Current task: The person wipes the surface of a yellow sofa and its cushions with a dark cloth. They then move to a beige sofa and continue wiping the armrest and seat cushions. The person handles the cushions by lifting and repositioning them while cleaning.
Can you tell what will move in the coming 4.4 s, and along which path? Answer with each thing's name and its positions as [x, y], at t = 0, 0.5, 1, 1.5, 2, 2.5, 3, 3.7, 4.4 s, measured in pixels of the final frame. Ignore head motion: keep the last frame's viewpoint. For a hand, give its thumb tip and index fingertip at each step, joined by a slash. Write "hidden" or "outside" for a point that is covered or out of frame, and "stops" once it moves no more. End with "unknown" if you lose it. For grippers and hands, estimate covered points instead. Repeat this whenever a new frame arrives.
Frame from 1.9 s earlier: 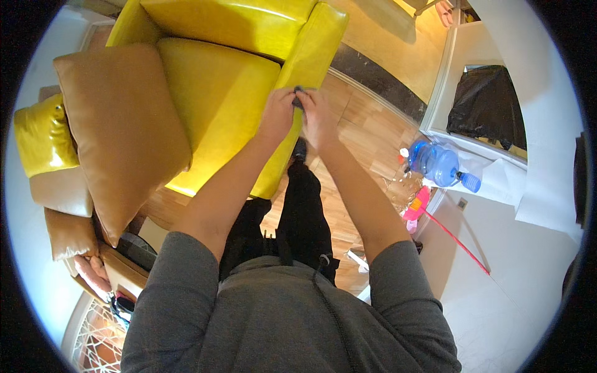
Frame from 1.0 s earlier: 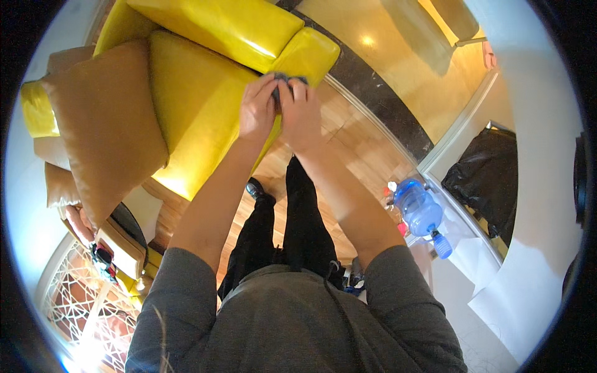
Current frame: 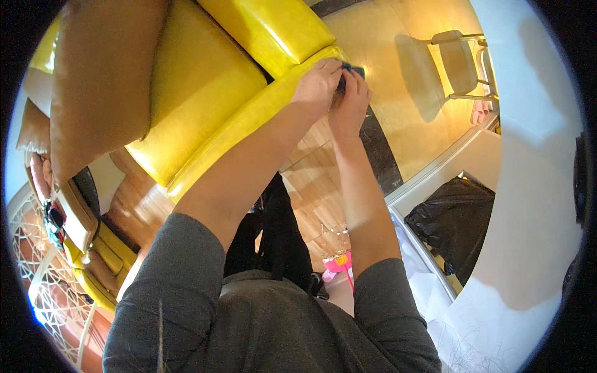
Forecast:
dark blue-gray cloth: [348, 76] [274, 123] [203, 171] [214, 191] [213, 179] [231, 157] [243, 148] [270, 133] [298, 109]
left hand: [332, 82]/[340, 70] [267, 139]/[269, 124] [206, 183]/[201, 174] [215, 198]/[210, 194] [209, 184]/[209, 184] [226, 161]/[229, 164] [238, 153]/[242, 156] [263, 140]/[268, 140] [289, 121]/[293, 116]
right hand: [341, 90]/[345, 71] [279, 138]/[273, 123] [212, 179]/[203, 173] [224, 192]/[211, 195] [216, 184]/[212, 186] [235, 160]/[230, 163] [244, 149]/[242, 156] [273, 134]/[272, 136] [292, 112]/[296, 109]

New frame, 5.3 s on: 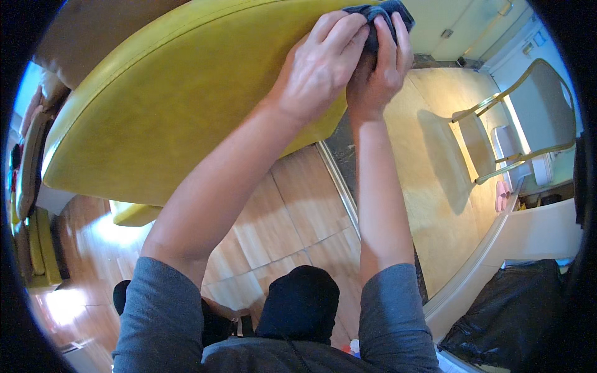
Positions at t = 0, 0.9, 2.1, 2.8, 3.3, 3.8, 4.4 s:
dark blue-gray cloth: [375, 22] [352, 66] [231, 115] [163, 144] [128, 163] [146, 175] [186, 145]
left hand: [349, 62]/[366, 33] [337, 94]/[345, 75] [216, 152]/[222, 124] [158, 176]/[156, 159] [131, 185]/[125, 177] [143, 193]/[140, 185] [178, 167]/[179, 157]
right hand: [366, 38]/[375, 20] [343, 81]/[355, 65] [236, 134]/[228, 115] [181, 158]/[160, 150] [139, 176]/[119, 175] [152, 194]/[139, 185] [197, 165]/[181, 152]

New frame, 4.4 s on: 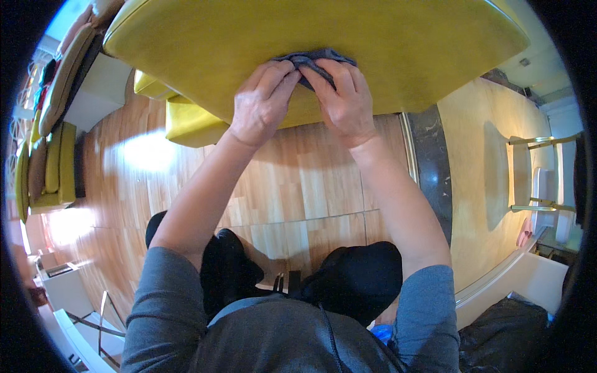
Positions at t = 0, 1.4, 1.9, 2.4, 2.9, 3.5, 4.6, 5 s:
dark blue-gray cloth: [309, 63] [417, 59] [437, 67] [455, 67] [466, 76] [425, 82] [358, 89] [336, 86]
left hand: [287, 85]/[294, 73] [397, 77]/[404, 68] [415, 82]/[424, 72] [434, 78]/[443, 70] [447, 86]/[458, 79] [406, 95]/[412, 86] [337, 104]/[349, 89] [309, 104]/[325, 86]
right hand: [315, 88]/[304, 68] [403, 80]/[412, 65] [421, 80]/[433, 68] [437, 78]/[450, 68] [452, 82]/[465, 76] [414, 93]/[424, 83] [363, 105]/[362, 89] [350, 103]/[342, 88]

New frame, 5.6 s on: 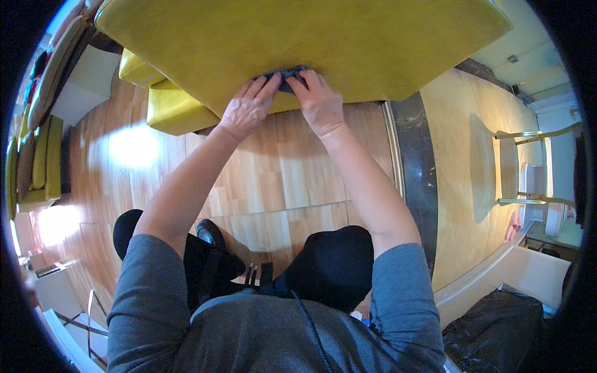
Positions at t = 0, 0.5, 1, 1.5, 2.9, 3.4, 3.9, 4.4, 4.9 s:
dark blue-gray cloth: [285, 76] [252, 79] [224, 80] [269, 96] [351, 87] [362, 88] [372, 85] [383, 86] [395, 93]
left hand: [266, 100]/[275, 79] [242, 109]/[246, 89] [220, 107]/[220, 88] [254, 123]/[259, 105] [332, 111]/[340, 94] [344, 107]/[351, 93] [355, 102]/[363, 89] [367, 99]/[374, 89] [372, 104]/[381, 95]
right hand: [301, 93]/[289, 79] [270, 92]/[257, 81] [237, 92]/[225, 84] [280, 111]/[271, 101] [354, 105]/[357, 91] [363, 103]/[368, 89] [371, 99]/[379, 88] [382, 94]/[389, 87] [383, 98]/[392, 93]

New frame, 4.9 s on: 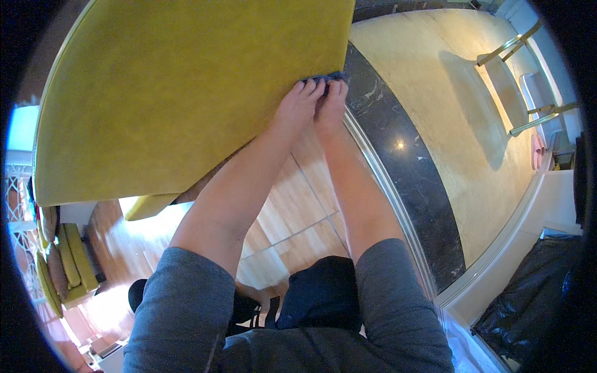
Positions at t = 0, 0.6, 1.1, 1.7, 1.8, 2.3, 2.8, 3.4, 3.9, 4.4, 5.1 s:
dark blue-gray cloth: [325, 80] [261, 44] [97, 26] [71, 94] [74, 93] [95, 131] [107, 147] hidden [26, 113] [26, 104] hidden
large tan leather cushion: hidden hidden hidden hidden hidden hidden hidden [74, 17] [89, 34] [83, 45] [88, 33]
left hand: [303, 108]/[310, 91] [245, 95]/[247, 62] [126, 104]/[83, 52] [77, 144]/[63, 108] [82, 147]/[68, 110] [98, 207]/[89, 164] [27, 179]/[23, 150] unknown
right hand: [316, 92]/[322, 81] [274, 67]/[267, 43] [123, 35]/[90, 20] [76, 109]/[67, 81] [75, 122]/[73, 80] [100, 141]/[111, 101] [104, 156]/[110, 125] unknown

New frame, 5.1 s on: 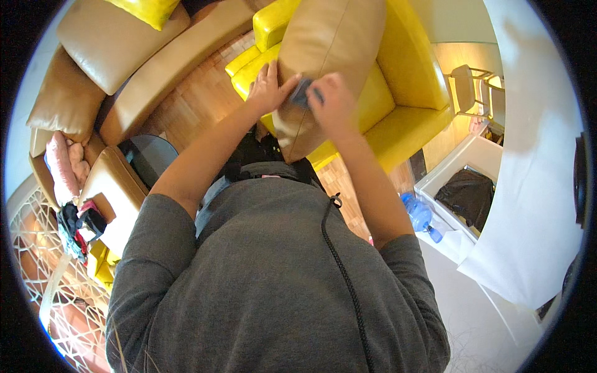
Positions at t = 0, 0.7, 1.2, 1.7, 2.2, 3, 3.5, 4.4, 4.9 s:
dark blue-gray cloth: [304, 93] [316, 61] [322, 45] [322, 34] [334, 21] [323, 21] [326, 15] outside outside
large tan leather cushion: [328, 63] [322, 66] [321, 66] [320, 67] [327, 70] [326, 65] [327, 67] [321, 71] [318, 73]
left hand: [296, 75]/[271, 59] [295, 62]/[276, 47] [315, 81]/[300, 48] [316, 87]/[300, 52] [333, 69]/[315, 33] [329, 72]/[311, 37] [335, 71]/[328, 36] unknown
right hand: [310, 91]/[315, 86] [317, 67]/[321, 62] [326, 50]/[328, 45] [325, 36]/[328, 31] [336, 24]/[339, 19] [327, 16]/[329, 10] [331, 11]/[334, 6] outside outside

